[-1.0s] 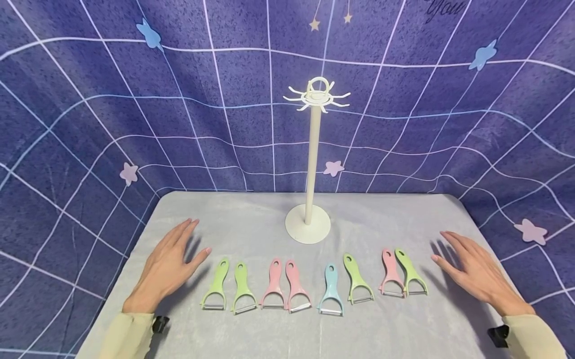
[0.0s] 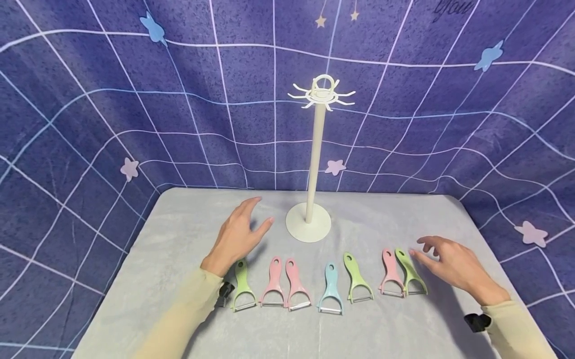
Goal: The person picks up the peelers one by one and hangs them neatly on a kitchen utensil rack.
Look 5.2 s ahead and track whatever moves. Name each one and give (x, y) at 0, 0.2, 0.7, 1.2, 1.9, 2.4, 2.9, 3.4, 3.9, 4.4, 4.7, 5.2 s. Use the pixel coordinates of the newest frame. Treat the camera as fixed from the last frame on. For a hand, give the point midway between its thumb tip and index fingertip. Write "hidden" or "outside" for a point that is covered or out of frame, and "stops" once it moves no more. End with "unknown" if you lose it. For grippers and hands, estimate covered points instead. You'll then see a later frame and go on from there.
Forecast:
green peeler: (410, 271) (410, 271) (410, 271) (410, 271) (408, 269) (408, 268) (409, 266) (412, 252) (403, 229) (391, 201) (387, 183) (370, 161)
left hand: (260, 207) (270, 205) (292, 195) (302, 187) (312, 184) stops
right hand: (408, 247) (405, 246) (402, 254) (401, 262) (401, 275) (401, 274) (404, 274) (404, 260) (393, 236) (380, 208) (376, 190) (360, 172)

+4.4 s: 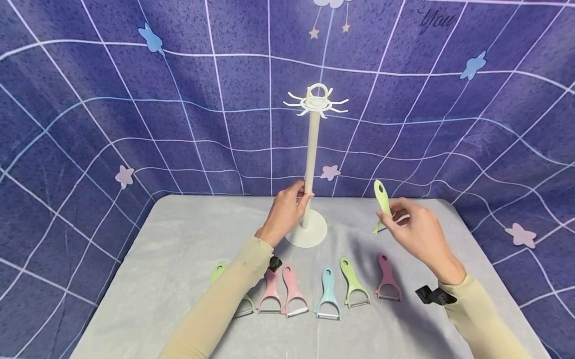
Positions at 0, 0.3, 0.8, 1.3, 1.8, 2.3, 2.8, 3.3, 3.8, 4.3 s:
green peeler: (385, 204) (380, 186) (363, 165) (340, 146) (329, 139) (328, 139) (326, 141) (321, 139) stops
right hand: (374, 212) (370, 194) (354, 176) (331, 158) (323, 151) (320, 150) (318, 152) (321, 151) (332, 168) (341, 192)

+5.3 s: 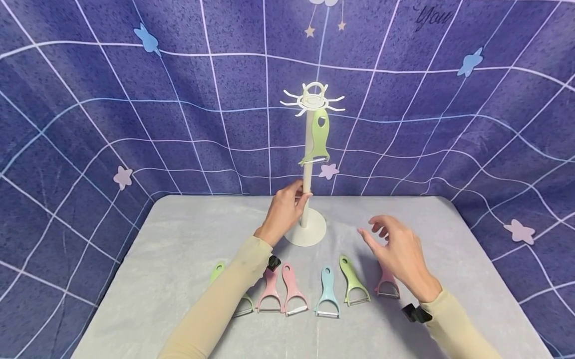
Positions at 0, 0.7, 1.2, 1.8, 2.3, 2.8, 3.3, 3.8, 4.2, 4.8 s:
pink peeler: (386, 279) (386, 279) (386, 279) (385, 269) (384, 269) (384, 268) (384, 268) (385, 269) (384, 267) (381, 244)
right hand: (359, 228) (369, 256) (376, 258) (380, 271) (380, 278) (379, 277) (380, 277) (381, 277) (382, 273) (378, 251)

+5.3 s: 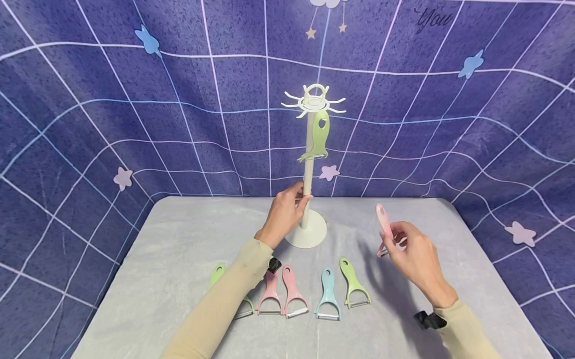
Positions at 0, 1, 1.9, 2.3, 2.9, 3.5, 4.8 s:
pink peeler: (385, 228) (373, 179) (364, 138) (353, 133) (345, 133) (341, 134) (336, 136)
right hand: (379, 232) (367, 184) (357, 143) (347, 138) (337, 137) (334, 139) (345, 163)

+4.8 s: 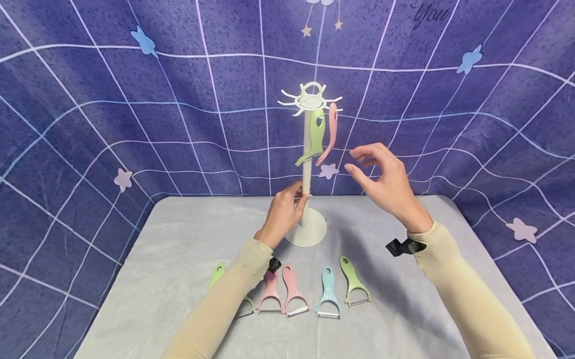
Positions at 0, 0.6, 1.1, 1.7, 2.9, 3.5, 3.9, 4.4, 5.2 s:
right hand: (343, 161) (349, 201) (344, 226) (346, 243) (345, 276) (344, 279) stops

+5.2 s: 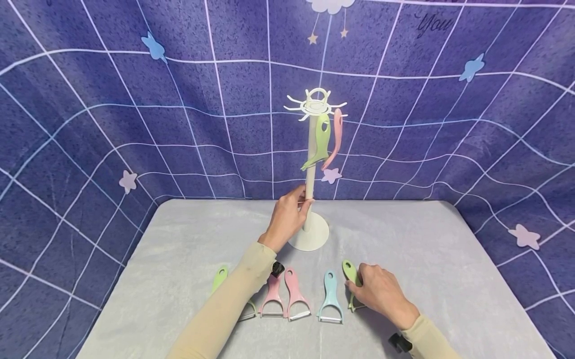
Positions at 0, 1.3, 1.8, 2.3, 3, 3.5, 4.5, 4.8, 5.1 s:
green peeler: (352, 279) (372, 241) (376, 216) (375, 191) (363, 157) (358, 132) (344, 127) stops
right hand: (349, 284) (366, 245) (370, 220) (367, 195) (356, 160) (350, 134) (336, 128) stops

